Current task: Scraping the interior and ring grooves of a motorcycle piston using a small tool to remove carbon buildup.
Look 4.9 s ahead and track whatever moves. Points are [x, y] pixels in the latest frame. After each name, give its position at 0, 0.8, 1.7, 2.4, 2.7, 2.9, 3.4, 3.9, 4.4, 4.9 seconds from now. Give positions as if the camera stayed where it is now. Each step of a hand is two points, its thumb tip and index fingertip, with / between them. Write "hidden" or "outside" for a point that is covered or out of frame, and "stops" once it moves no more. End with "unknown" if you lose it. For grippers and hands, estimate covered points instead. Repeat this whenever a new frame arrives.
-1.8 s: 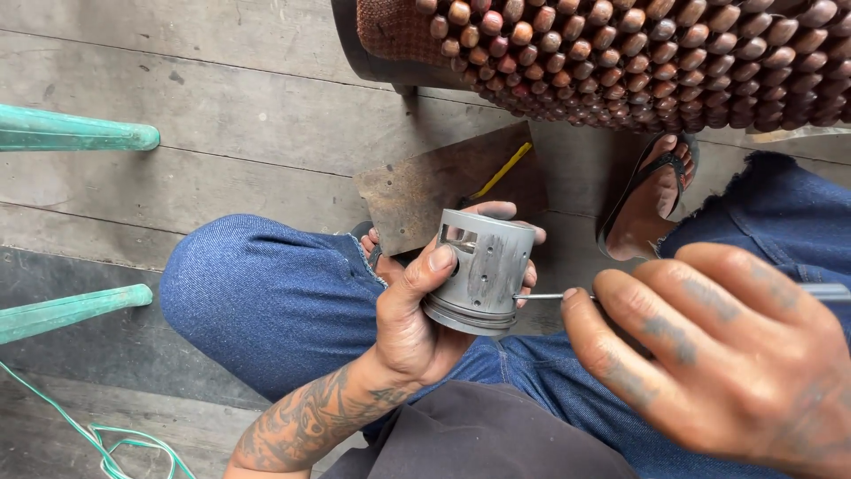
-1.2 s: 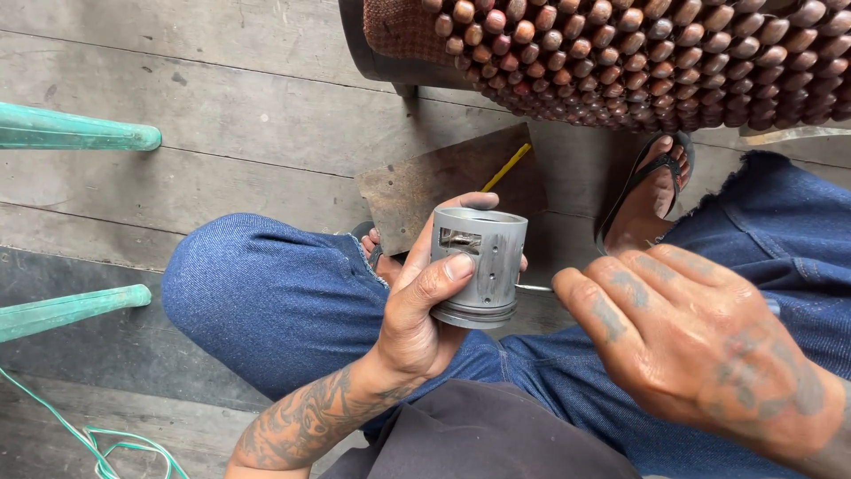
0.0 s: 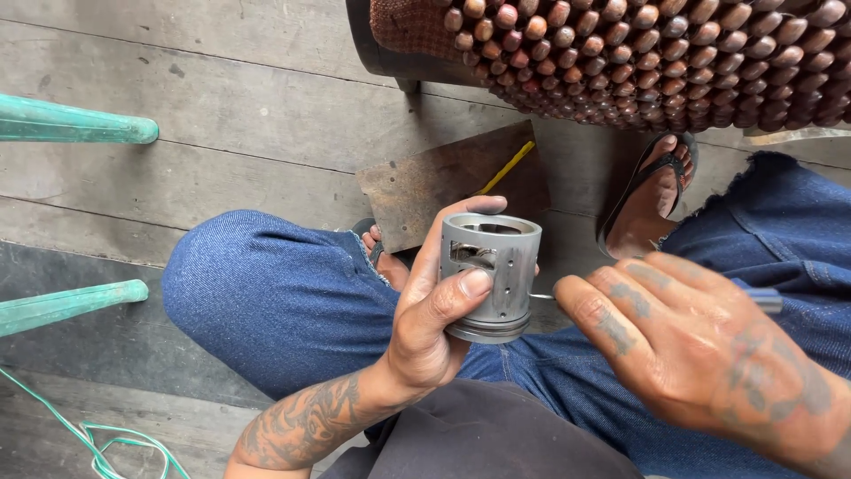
gray metal piston: [488, 277] [499, 279] [500, 279] [513, 279] [496, 278] [499, 282] [502, 285] stops
small blue-handled screwdriver: [656, 299] [696, 288] [680, 277] [646, 257] [631, 248] [701, 260] [711, 272] [664, 297] [728, 252] [626, 288]
left hand: [477, 282]/[497, 198] [495, 297]/[502, 202] [493, 294]/[504, 203] [490, 270]/[539, 214] [461, 252]/[539, 220] [463, 254]/[548, 229] [474, 273]/[538, 221] [493, 302]/[514, 203] [503, 301]/[509, 205] [509, 304]/[511, 206]
right hand: [594, 318]/[566, 280] [594, 313]/[570, 283] [582, 318]/[560, 284] [587, 344]/[581, 362] [668, 273]/[633, 253] [624, 298]/[596, 267] [615, 300]/[600, 271] [613, 303]/[588, 263] [607, 277]/[588, 260] [587, 291]/[581, 269]

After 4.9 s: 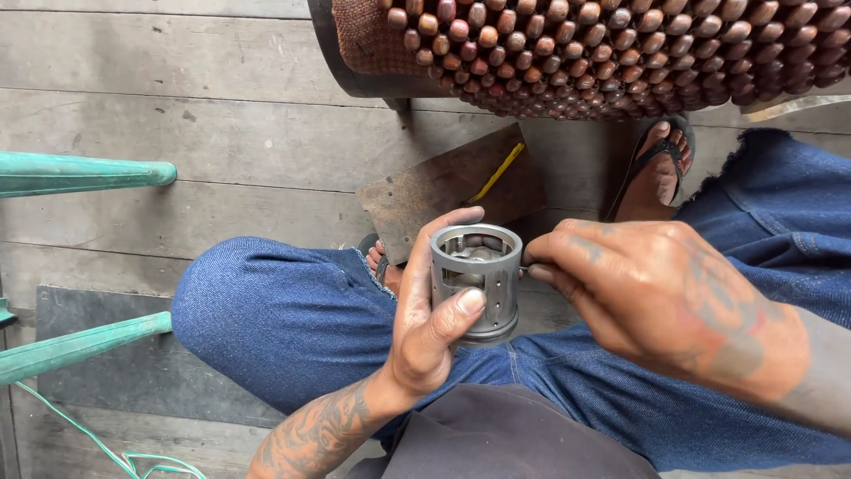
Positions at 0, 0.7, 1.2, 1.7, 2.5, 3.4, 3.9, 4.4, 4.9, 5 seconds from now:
gray metal piston: [476, 282] [473, 293] [476, 278] [479, 276] [475, 283] [482, 269] [483, 273] [498, 280] [483, 293] [490, 302]
small blue-handled screwdriver: [585, 275] [584, 235] [676, 225] [684, 253] [613, 280] [605, 267] [593, 294] [606, 252] [593, 263] [593, 266]
left hand: [473, 301]/[475, 209] [424, 286]/[503, 226] [423, 256]/[499, 205] [440, 272]/[492, 200] [464, 328]/[483, 214] [494, 311]/[479, 206] [524, 322]/[500, 220] [521, 315]/[508, 221] [486, 321]/[515, 222] [488, 337]/[524, 224]
right hand: [551, 283]/[541, 261] [595, 250]/[571, 229] [593, 279]/[564, 258] [589, 281]/[563, 256] [562, 296]/[549, 305] [553, 271]/[549, 259] [538, 265]/[565, 305] [567, 269]/[577, 260] [565, 267]/[550, 260] [561, 268]/[547, 259]

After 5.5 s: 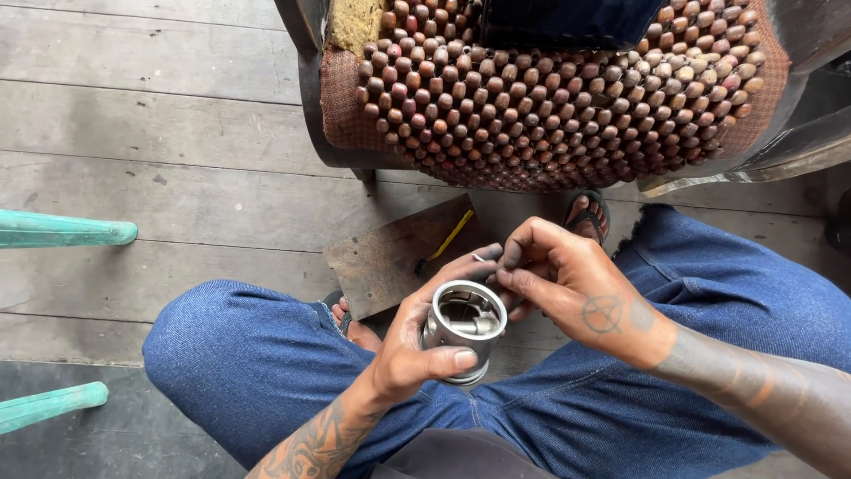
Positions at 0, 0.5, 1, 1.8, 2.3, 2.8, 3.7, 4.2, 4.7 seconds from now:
gray metal piston: [463, 330] [416, 299] [405, 290] [414, 297] [411, 295] [410, 289] [426, 286] [422, 292] [413, 297]
small blue-handled screwdriver: [535, 275] [521, 280] [543, 270] [545, 280] [548, 282] [530, 273] [543, 265] [548, 248] [535, 262]
left hand: [463, 358]/[496, 265] [398, 303]/[451, 227] [360, 265]/[422, 227] [374, 268]/[433, 236] [370, 267]/[426, 234] [368, 261]/[423, 233] [391, 294]/[422, 232] [391, 302]/[425, 234] [380, 278]/[434, 239]
right hand: [506, 279]/[506, 270] [516, 299]/[500, 259] [562, 300]/[538, 271] [567, 307]/[535, 277] [587, 313]/[554, 272] [553, 312]/[534, 245] [559, 285]/[551, 203] [562, 242]/[552, 221] [556, 290]/[526, 226]

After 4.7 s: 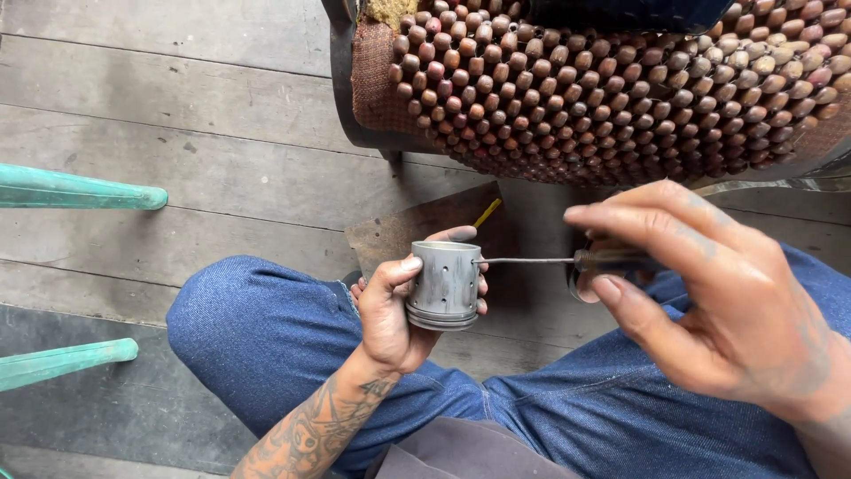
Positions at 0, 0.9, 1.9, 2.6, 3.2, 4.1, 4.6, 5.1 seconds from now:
gray metal piston: [444, 285] [427, 273] [445, 278] [440, 285] [443, 294] [448, 299] [433, 285] [444, 289]
small blue-handled screwdriver: [585, 261] [569, 267] [570, 276] [551, 330] [555, 305] [557, 336] [575, 294] [585, 280]
left hand: [413, 263]/[469, 228] [390, 253]/[450, 214] [423, 263]/[457, 220] [420, 299]/[452, 219] [427, 312]/[460, 230] [429, 321]/[469, 232] [395, 264]/[465, 219] [411, 273]/[474, 225]
right hand: [604, 292]/[580, 221] [580, 284]/[602, 272] [557, 291]/[521, 242] [533, 307]/[501, 304] [548, 330]/[510, 286] [539, 325]/[504, 321] [561, 309]/[534, 281] [541, 306]/[520, 282]

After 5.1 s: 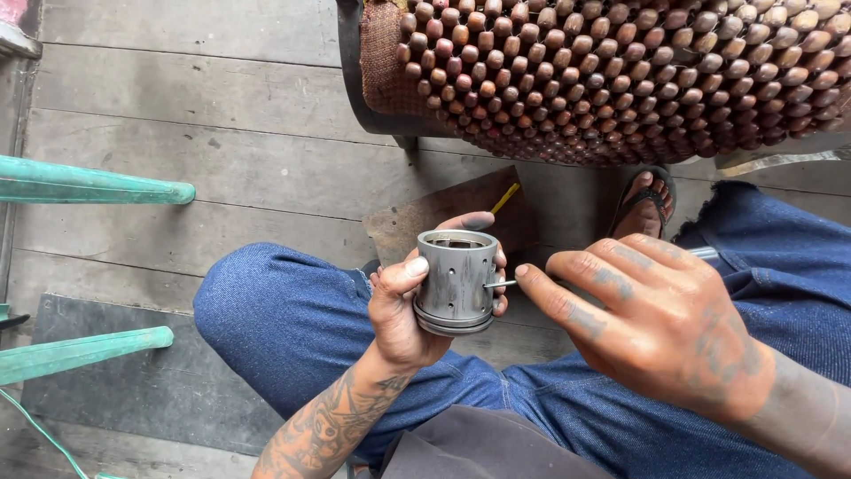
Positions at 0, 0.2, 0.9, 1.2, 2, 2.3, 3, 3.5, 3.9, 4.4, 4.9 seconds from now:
gray metal piston: [455, 281] [459, 280] [487, 309] [443, 258] [477, 270] [478, 286] [504, 333] [455, 321] [453, 325] [443, 304] [448, 297]
small blue-handled screwdriver: [602, 269] [621, 277] [623, 287] [624, 291] [615, 285] [616, 298] hidden hidden [570, 283] [531, 302] [533, 292]
left hand: [420, 265]/[485, 213] [428, 262]/[488, 213] [469, 329]/[489, 237] [401, 229]/[468, 193] [480, 266]/[489, 209] [497, 304]/[486, 228] [534, 364]/[510, 284] [489, 344]/[464, 272] [452, 325]/[465, 268] [432, 290]/[454, 253] [441, 282]/[454, 254]
right hand: [556, 297]/[532, 271] [559, 284]/[526, 271] [561, 347]/[528, 317] [598, 297]/[581, 270] [570, 305]/[538, 268] [571, 323]/[537, 288] [581, 356]/[548, 336] [533, 330]/[502, 327] [582, 278]/[567, 269] [498, 304]/[487, 303] [492, 296]/[485, 299]

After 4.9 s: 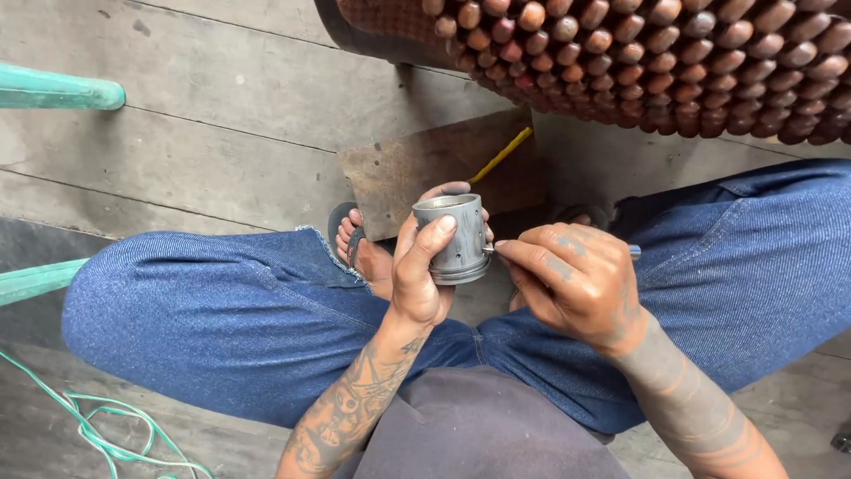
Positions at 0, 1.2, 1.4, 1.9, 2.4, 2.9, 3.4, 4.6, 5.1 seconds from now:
gray metal piston: [451, 238] [473, 315] [480, 312] [456, 308] [506, 307] [521, 318] [510, 358] [515, 175] [649, 28]
small blue-handled screwdriver: [562, 250] [591, 319] [596, 330] [566, 324] [554, 335] [584, 352] [592, 391] outside outside
left hand: [445, 221]/[463, 185] [505, 344]/[479, 262] [510, 345]/[495, 261] [492, 338]/[454, 259] [530, 336]/[516, 259] [549, 346]/[537, 268] [538, 401]/[529, 311] [469, 111]/[567, 68] outside
right hand: [511, 249]/[501, 250] [521, 337]/[507, 319] [539, 349]/[524, 331] [507, 326]/[497, 311] [535, 333]/[523, 308] [555, 339]/[547, 324] [545, 372]/[547, 366] outside outside

